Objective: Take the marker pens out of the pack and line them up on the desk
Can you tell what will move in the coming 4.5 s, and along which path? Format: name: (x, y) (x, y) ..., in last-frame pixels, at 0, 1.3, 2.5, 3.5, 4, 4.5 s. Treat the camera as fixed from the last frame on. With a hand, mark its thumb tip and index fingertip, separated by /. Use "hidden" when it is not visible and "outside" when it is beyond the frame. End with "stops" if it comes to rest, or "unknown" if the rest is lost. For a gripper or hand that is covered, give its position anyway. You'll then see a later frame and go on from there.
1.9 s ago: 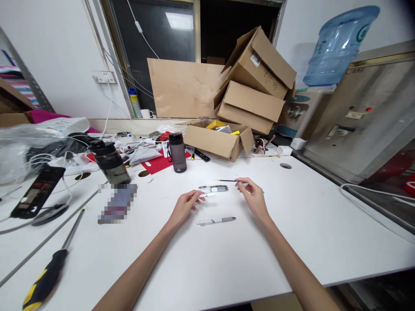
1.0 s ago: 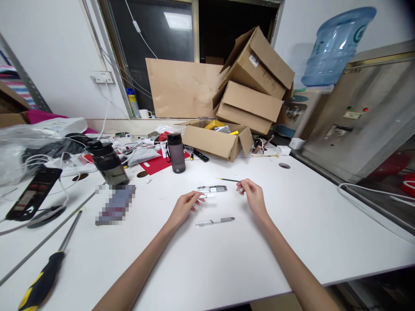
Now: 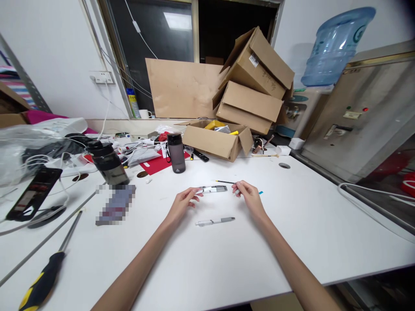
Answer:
white pen with grey grip: (202, 192) (212, 196) (214, 194) (215, 198) (215, 196) (213, 199)
left hand: (197, 188)/(202, 191) (205, 196)/(209, 196) (204, 195)/(208, 195) (206, 198)/(210, 197) (205, 198)/(209, 196) (206, 201)/(209, 197)
right hand: (238, 182)/(233, 190) (224, 196)/(225, 201) (225, 194)/(223, 193) (228, 190)/(223, 193) (226, 193)/(223, 193) (227, 193)/(228, 205)

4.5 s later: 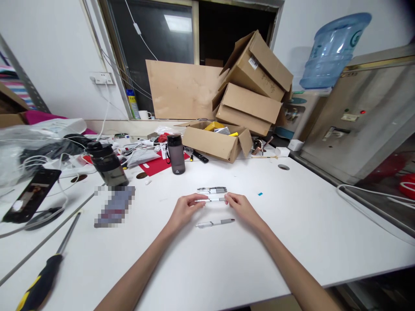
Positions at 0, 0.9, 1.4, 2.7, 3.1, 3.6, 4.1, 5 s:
white pen with grey grip: (213, 200) (212, 206) (240, 197) (241, 195) (241, 194) (239, 194) (239, 194) (228, 190)
left hand: (206, 203)/(209, 199) (213, 205)/(214, 204) (200, 194)/(205, 197) (202, 204)/(208, 206) (201, 204)/(208, 207) (201, 205)/(208, 207) (202, 205)/(208, 208) (205, 201)/(210, 203)
right hand: (227, 195)/(228, 207) (219, 199)/(216, 199) (250, 179)/(251, 183) (254, 180)/(256, 181) (256, 179)/(257, 181) (254, 180)/(256, 181) (254, 182)/(256, 181) (231, 188)/(228, 186)

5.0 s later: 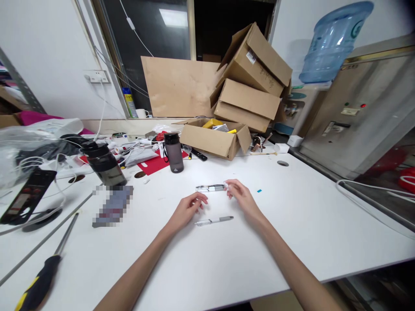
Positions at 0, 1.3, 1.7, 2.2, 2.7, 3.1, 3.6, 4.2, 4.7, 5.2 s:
white pen with grey grip: (226, 187) (209, 199) (209, 212) (209, 217) (211, 218) stops
white pen with grey grip: (211, 189) (211, 189) (211, 189) (211, 189) (211, 189) (211, 189) (211, 191) (207, 198) (211, 199) (212, 199)
left hand: (203, 200)/(208, 201) (199, 198)/(200, 199) (199, 210)/(199, 216) (199, 215)/(198, 219) (199, 212)/(197, 217) (193, 194)/(193, 191) (195, 194)/(196, 191) (202, 200)/(203, 197) (202, 200)/(204, 201) (200, 200)/(199, 209)
right hand: (229, 186)/(226, 184) (223, 198)/(221, 201) (221, 210)/(221, 213) (220, 214)/(219, 216) (222, 208)/(220, 214) (232, 196)/(226, 191) (229, 192)/(227, 189) (221, 197)/(220, 204) (224, 199)/(226, 208) (219, 201)/(217, 196)

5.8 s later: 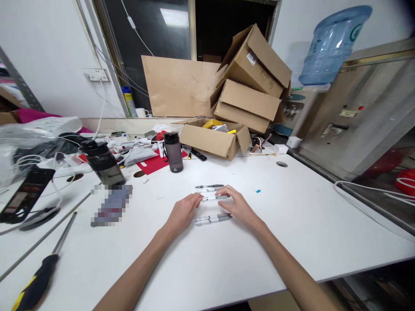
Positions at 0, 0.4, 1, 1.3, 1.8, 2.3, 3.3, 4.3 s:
white pen with grey grip: (211, 198) (210, 197) (206, 196) (202, 195) (204, 196) (204, 194) (204, 196) (205, 198)
thin black pen refill: hidden hidden (219, 193) (216, 191) (218, 193) (229, 186) (223, 185) (224, 185)
right hand: (219, 201)/(217, 197) (221, 196)/(218, 195) (227, 189)/(225, 188) (233, 185)/(231, 184) (226, 190)/(225, 196) (242, 178)/(242, 190) (234, 183)/(235, 191) (237, 181)/(237, 192)

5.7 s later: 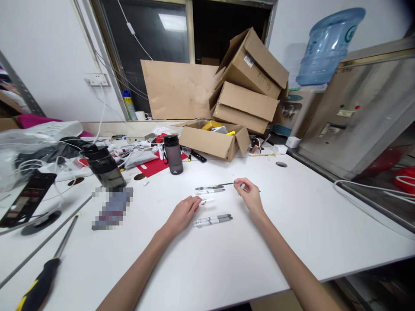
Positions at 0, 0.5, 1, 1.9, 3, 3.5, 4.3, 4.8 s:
white pen with grey grip: (205, 200) (205, 200) (202, 194) (202, 192) (203, 197) (203, 196) (208, 197) (209, 199)
thin black pen refill: (224, 184) (223, 184) (222, 184) (224, 188) (216, 195) (216, 194) hidden hidden
right hand: (235, 184)/(234, 183) (234, 184)/(233, 183) (233, 184)/(232, 186) (234, 183)/(235, 192) (230, 191)/(226, 186) (229, 189)/(227, 187) (224, 194)/(222, 194) (221, 198)/(219, 196)

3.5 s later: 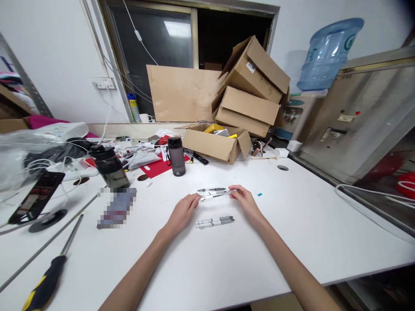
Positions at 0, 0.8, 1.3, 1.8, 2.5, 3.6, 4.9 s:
white pen with grey grip: (206, 197) (211, 198) (212, 200) (212, 201) (213, 201) stops
left hand: (199, 198)/(196, 208) (201, 198)/(198, 210) (203, 200)/(200, 211) (203, 200)/(200, 212) (205, 200)/(202, 212) (205, 200)/(201, 212) (208, 202)/(210, 211)
right hand: (232, 191)/(229, 189) (226, 196)/(224, 195) (223, 200)/(221, 198) (223, 200)/(221, 198) (224, 201)/(220, 199) (224, 199)/(220, 202) (227, 194)/(222, 198)

